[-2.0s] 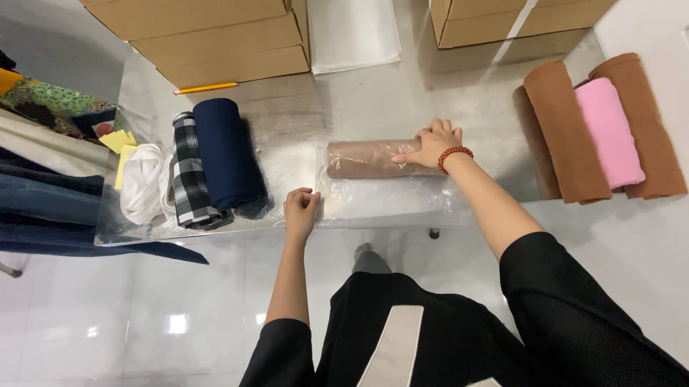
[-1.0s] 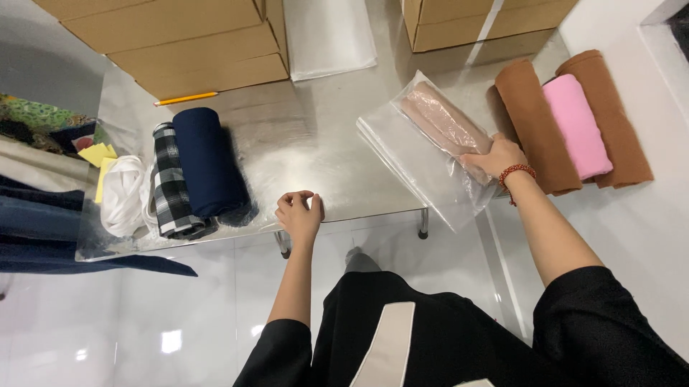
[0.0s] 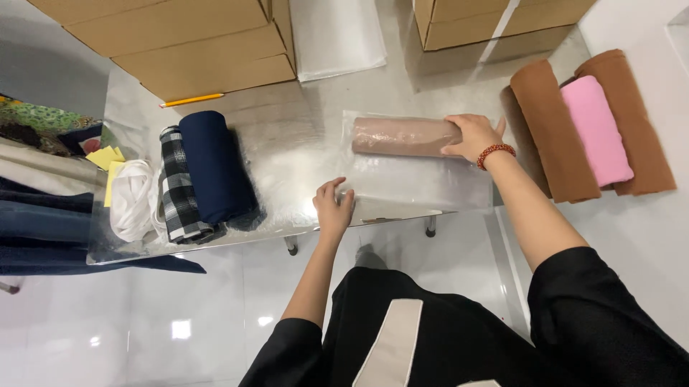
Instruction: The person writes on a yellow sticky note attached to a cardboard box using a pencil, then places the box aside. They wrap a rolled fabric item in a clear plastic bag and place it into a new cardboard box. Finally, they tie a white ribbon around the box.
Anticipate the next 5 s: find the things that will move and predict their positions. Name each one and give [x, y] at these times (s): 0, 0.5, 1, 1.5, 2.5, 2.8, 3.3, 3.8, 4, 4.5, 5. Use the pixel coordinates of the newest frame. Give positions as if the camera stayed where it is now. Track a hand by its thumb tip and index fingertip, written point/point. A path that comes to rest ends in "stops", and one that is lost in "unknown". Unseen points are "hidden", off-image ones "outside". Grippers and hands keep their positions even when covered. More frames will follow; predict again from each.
tan fabric roll in clear plastic bag: [415, 142] [417, 143] [417, 143] [414, 141] [444, 129] [472, 114] [272, 98] stops
left hand: [352, 193]/[345, 181] [343, 162]/[331, 152] [341, 171]/[333, 162] [328, 167]/[328, 163] [325, 165]/[329, 163] [327, 170]/[331, 168] [269, 132]/[273, 124] [163, 92]/[171, 79] [164, 92]/[172, 82] [191, 97]/[193, 87] [274, 91]/[266, 109]
right hand: [441, 156]/[444, 120] [472, 159]/[506, 148] [469, 174]/[499, 158] [427, 161]/[442, 121] [460, 158]/[492, 136] [488, 146]/[519, 115] [307, 23]/outside outside outside outside [404, 62]/[419, 43]

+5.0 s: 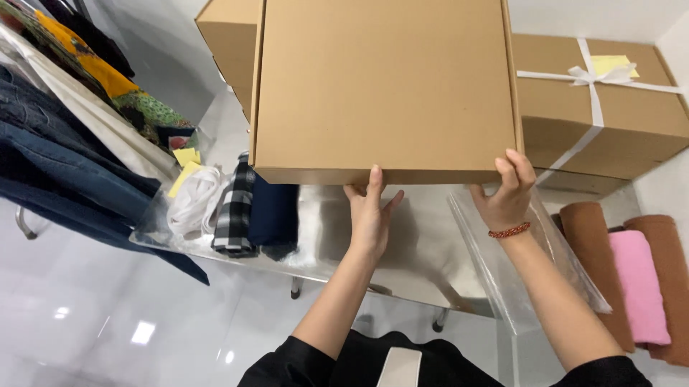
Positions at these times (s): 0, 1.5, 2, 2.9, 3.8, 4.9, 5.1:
tan fabric roll in clear plastic bag: [544, 253] [544, 253] [531, 249] [540, 250] [384, 212] [394, 203] [394, 203]
flat brown cardboard box with hinged lid: [384, 86] [406, 239] [390, 178] [381, 189] [381, 189] [395, 176] [400, 175]
left hand: [379, 164]/[354, 171] [362, 223]/[352, 211] [370, 106]/[367, 91] [395, 172]/[400, 166] [270, 228]/[266, 222] [317, 218]/[308, 202] [315, 217]/[311, 206]
right hand: [477, 169]/[498, 161] [492, 256]/[500, 235] [528, 213]/[551, 201] [533, 238]/[563, 227] [382, 222]/[376, 195] [472, 129]/[484, 111] [489, 163]/[490, 149]

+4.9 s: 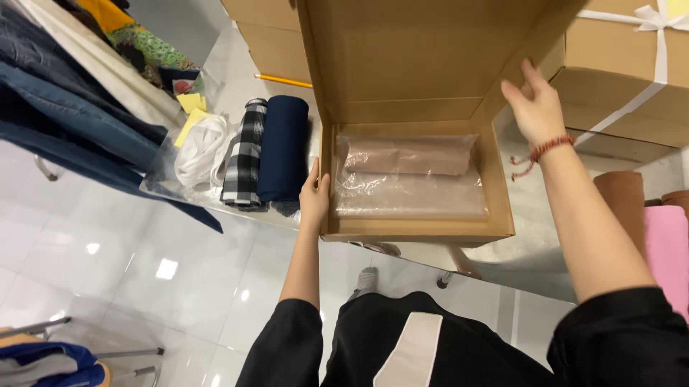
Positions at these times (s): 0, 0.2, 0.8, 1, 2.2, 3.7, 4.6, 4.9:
flat brown cardboard box with hinged lid: [411, 134] [417, 133] [419, 173] [420, 175] [417, 169] [423, 88] [427, 162] [406, 174]
left hand: [325, 176]/[316, 159] [323, 175]/[319, 163] [310, 199]/[316, 190] [321, 193]/[319, 185] [284, 206]/[309, 193] [272, 55]/[259, 45] [297, 171]/[313, 172] [284, 177]/[295, 174]
right hand: [506, 82]/[524, 60] [521, 124]/[525, 107] [528, 265]/[522, 257] [544, 248]/[549, 235] [572, 215]/[542, 208] [660, 48]/[610, 40] [562, 177]/[542, 170] [437, 201]/[444, 186]

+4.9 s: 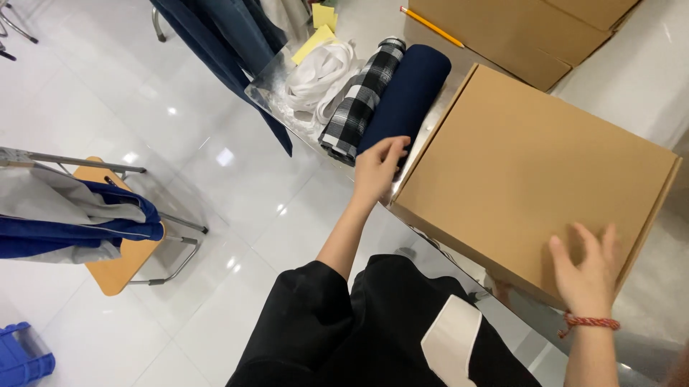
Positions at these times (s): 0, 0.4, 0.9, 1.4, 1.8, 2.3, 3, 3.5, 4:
white ribbon: [320, 77] [320, 77] [325, 65] [306, 30] [421, 255] [471, 333] [471, 368] [440, 355] [404, 334]
left hand: [397, 141]/[408, 142] [328, 88]/[330, 81] [313, 78]/[310, 78] [257, 9]/[270, 17] [388, 237]/[396, 235] [405, 292]/[419, 273] [344, 255]/[339, 260] [341, 285]/[337, 287] [276, 325]/[274, 322]
right hand: [553, 239]/[567, 225] [445, 175]/[453, 156] [451, 175]/[457, 157] [457, 194]/[457, 183] [443, 280]/[448, 236] [570, 364]/[563, 348] outside outside [475, 343]/[481, 328]

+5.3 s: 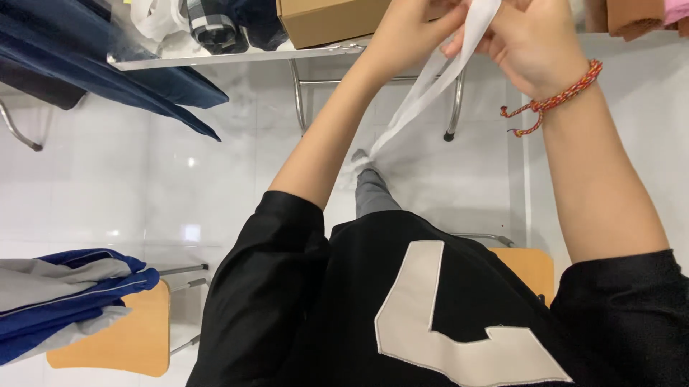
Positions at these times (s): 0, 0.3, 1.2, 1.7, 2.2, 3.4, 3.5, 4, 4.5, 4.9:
flat brown cardboard box with hinged lid: [334, 19] [334, 19] [334, 19] [334, 19] [334, 19] [334, 19] [334, 19] [334, 19] outside outside
white ribbon: [452, 59] [454, 43] [508, 97] [460, 20] [457, 28] outside outside outside outside outside
left hand: [460, 9]/[442, 0] [441, 31]/[446, 40] unknown
right hand: [468, 7]/[461, 14] [470, 16]/[472, 9] outside/[588, 13] [525, 2]/[485, 24] [480, 14]/[489, 36] outside outside outside outside outside

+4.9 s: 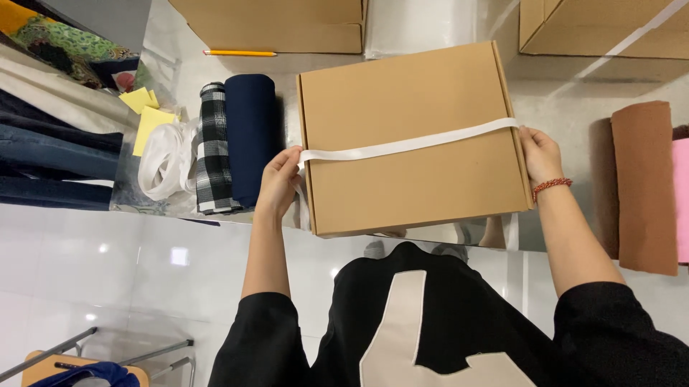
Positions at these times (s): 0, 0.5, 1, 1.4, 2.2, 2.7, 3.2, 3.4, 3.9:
flat brown cardboard box with hinged lid: [409, 140] [407, 141] [406, 146] [432, 180] [443, 86] [442, 92] stops
white ribbon: [410, 143] [407, 137] [405, 140] [426, 134] [516, 185] [399, 162] [417, 160] [421, 160] [427, 169]
left hand: [299, 150]/[302, 147] [296, 146]/[298, 140] [302, 154]/[304, 151] [299, 150]/[308, 149] [300, 135]/[301, 141] [399, 165]/[403, 161] [427, 165]/[422, 171] [428, 164]/[424, 172] [422, 168]/[427, 174]
right hand: [520, 128]/[516, 131] [521, 121]/[519, 124] [510, 144]/[507, 140] [527, 164]/[523, 152] [547, 135]/[542, 157] [444, 161]/[440, 159] [405, 171]/[407, 169] [431, 171]/[429, 171] [433, 178]/[446, 192]

